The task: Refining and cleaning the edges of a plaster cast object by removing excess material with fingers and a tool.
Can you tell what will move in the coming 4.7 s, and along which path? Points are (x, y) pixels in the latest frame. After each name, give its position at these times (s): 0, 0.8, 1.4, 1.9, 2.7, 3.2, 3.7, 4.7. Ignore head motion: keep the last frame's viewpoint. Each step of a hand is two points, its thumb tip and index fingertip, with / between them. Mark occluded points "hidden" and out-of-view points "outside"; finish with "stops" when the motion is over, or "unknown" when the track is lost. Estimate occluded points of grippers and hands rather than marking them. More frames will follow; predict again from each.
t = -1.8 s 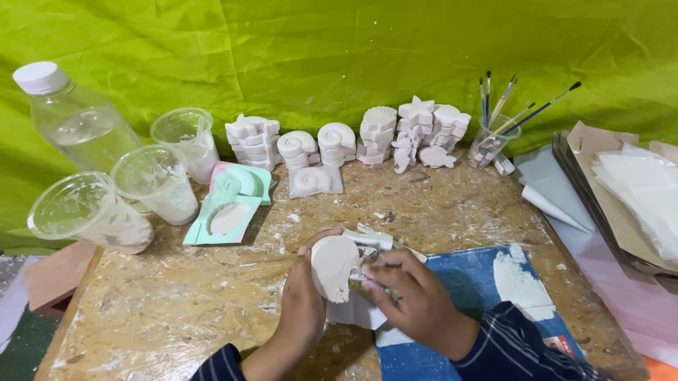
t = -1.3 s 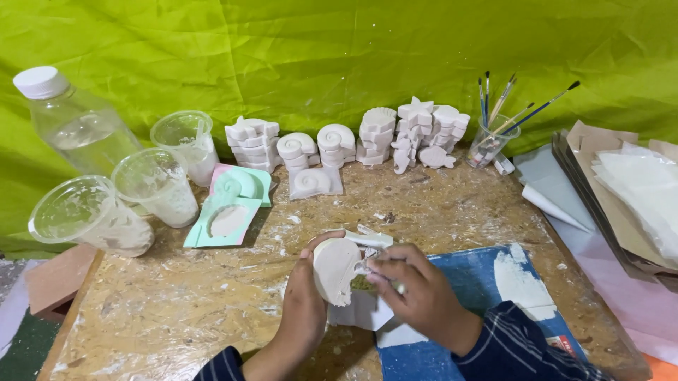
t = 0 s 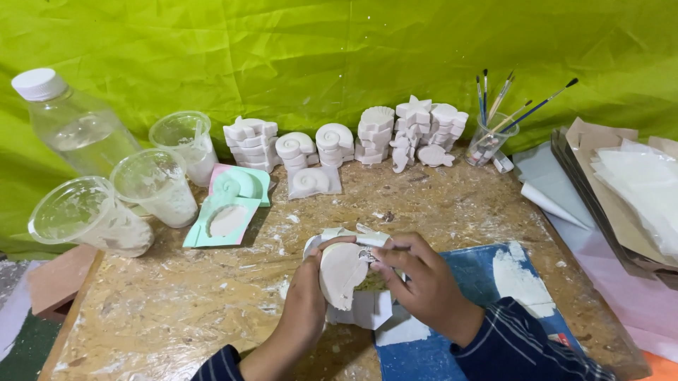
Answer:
white plaster snail-shell cast: (341, 273) (347, 280) (383, 236) (340, 253) (336, 250) (338, 258) stops
plaster-stained metal scraper blade: (374, 258) (398, 242) (417, 256) (401, 255) (388, 261) (384, 261) (384, 254) (387, 266)
left hand: (312, 250)/(358, 241) (321, 249)/(353, 236) (375, 320)/(340, 229) (361, 271)/(329, 225) (358, 266)/(327, 218) (363, 273)/(331, 225) (365, 274)/(335, 227) (364, 277)/(336, 229)
right hand: (379, 270)/(375, 250) (392, 251)/(392, 222) (403, 227)/(386, 244) (396, 233)/(378, 221) (377, 267)/(370, 245) (374, 268)/(370, 244) (376, 259)/(373, 239) (375, 271)/(371, 248)

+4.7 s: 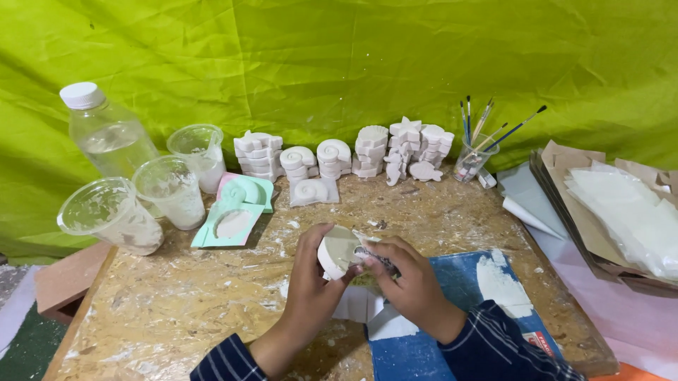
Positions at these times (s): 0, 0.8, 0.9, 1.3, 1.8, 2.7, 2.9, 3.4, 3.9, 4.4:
left hand: (359, 269)/(335, 225) (358, 267)/(333, 226) (358, 267)/(333, 225) (354, 263)/(328, 222) (355, 268)/(325, 227) (353, 265)/(326, 216) (352, 266)/(328, 215) (347, 263)/(325, 215) (346, 264)/(326, 214) (350, 265)/(330, 214)

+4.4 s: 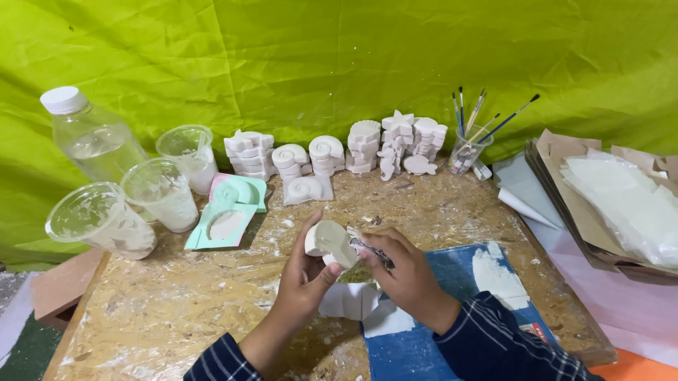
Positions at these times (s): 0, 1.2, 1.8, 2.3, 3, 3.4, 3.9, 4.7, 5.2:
white plaster snail-shell cast: (332, 243) (333, 246) (338, 250) (335, 243) (336, 245) (335, 244) (337, 244) (344, 252) (345, 252)
plaster-stained metal scraper blade: (373, 251) (373, 252) (376, 244) (373, 266) (374, 261) (376, 253) (367, 273) (376, 247) (365, 274)
left hand: (341, 264)/(321, 213) (339, 263)/(324, 219) (353, 279)/(323, 213) (345, 268)/(322, 216) (338, 272)/(320, 220) (339, 270)/(321, 215) (336, 267)/(328, 215) (340, 275)/(328, 225) (342, 277)/(338, 220)
right hand: (364, 257)/(361, 235) (366, 256)/(362, 237) (368, 247)/(363, 233) (363, 270)/(357, 251) (365, 266)/(361, 248) (367, 255)/(363, 235) (362, 278)/(355, 257) (370, 251)/(369, 236) (361, 282)/(357, 258)

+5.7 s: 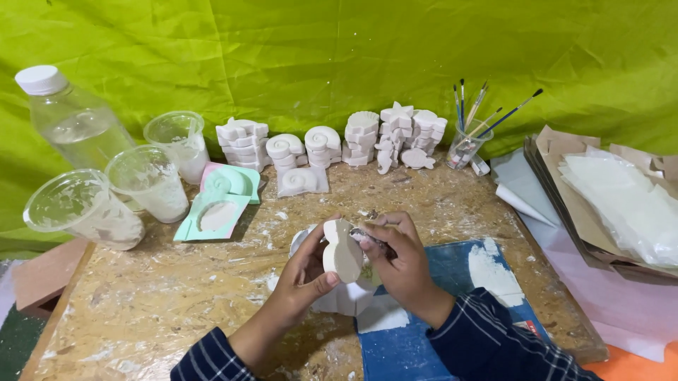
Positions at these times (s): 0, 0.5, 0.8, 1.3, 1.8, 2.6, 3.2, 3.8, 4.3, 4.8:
white plaster snail-shell cast: (342, 250) (345, 255) (344, 258) (336, 244) (335, 243) (329, 247) (327, 244) (317, 227) (314, 232) (324, 243)
plaster-stained metal scraper blade: (371, 239) (366, 260) (366, 257) (359, 267) (370, 246) (366, 255) (363, 249) hidden hidden hidden
pale flat smoothing stick: hidden hidden hidden hidden hidden hidden hidden (387, 243) (376, 229) (346, 211)
left hand: (338, 274)/(336, 218) (341, 281)/(343, 219) (341, 283)/(343, 218) (329, 269)/(330, 214) (326, 263)/(330, 215) (337, 274)/(327, 207) (325, 263)/(327, 208) (323, 243)/(305, 197) (337, 267)/(303, 197) (339, 274)/(324, 221)
right hand: (368, 244)/(363, 226) (362, 266)/(359, 245) (364, 262)/(360, 242) (357, 273)/(352, 252) (364, 249)/(361, 229) (359, 257)/(351, 239) (360, 255)/(354, 236) (384, 220)/(378, 202) (385, 232)/(374, 226) (374, 220)/(353, 207)

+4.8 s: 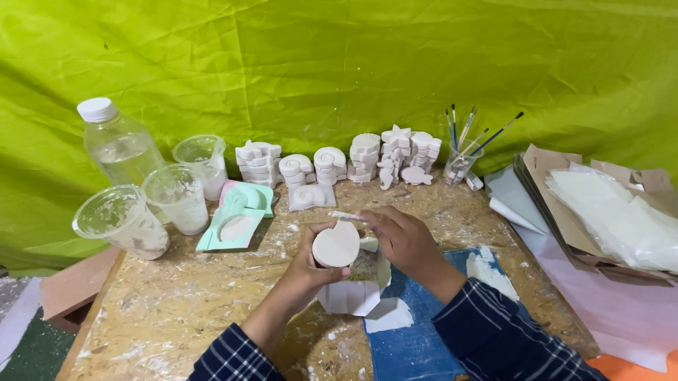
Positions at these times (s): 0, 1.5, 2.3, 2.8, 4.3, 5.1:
pale flat smoothing stick: (355, 218) (348, 247) (350, 241) (351, 240) (354, 244) (377, 218)
left hand: (351, 272)/(335, 227) (309, 234)/(339, 227) (313, 237)/(338, 234) (314, 239)/(338, 230) (304, 237)/(328, 224) (296, 228)/(322, 218)
right hand: (380, 227)/(361, 215) (363, 269)/(353, 246) (363, 256)/(354, 238) (364, 255)/(357, 246) (368, 257)/(360, 237) (386, 234)/(383, 215)

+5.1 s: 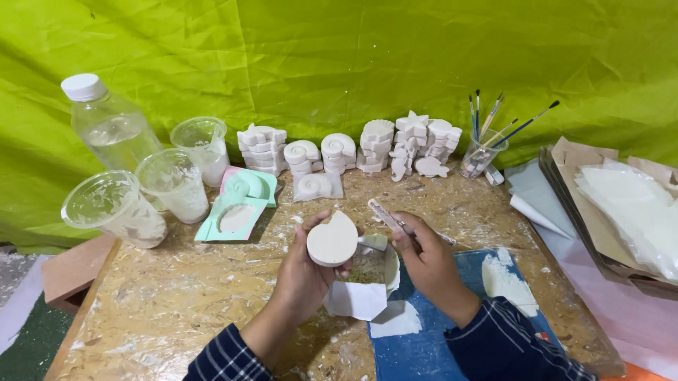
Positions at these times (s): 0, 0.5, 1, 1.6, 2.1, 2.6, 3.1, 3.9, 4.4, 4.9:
white plaster snail-shell cast: (333, 240) (351, 254) (350, 251) (350, 254) (351, 251) (350, 252) (352, 250) (348, 251) (353, 257) (348, 248)
pale flat smoothing stick: (389, 219) (370, 233) (360, 247) (356, 269) (353, 272) (368, 256) (363, 264) (358, 265) (363, 247) (362, 251)
left hand: (299, 226)/(329, 215) (362, 272)/(346, 225) (354, 270)/(337, 224) (354, 274)/(336, 234) (355, 275)/(348, 244) (349, 267)/(347, 239) (349, 262)/(344, 238) (354, 268)/(342, 244) (365, 275)/(358, 240) (357, 269)/(346, 230)
right hand: (398, 237)/(395, 215) (390, 250)/(377, 229) (385, 265)/(366, 242) (385, 283)/(367, 262) (380, 290)/(366, 269) (389, 276)/(376, 250) (384, 284)/(373, 259) (386, 286)/(367, 261) (390, 270)/(372, 246) (389, 269)/(372, 248)

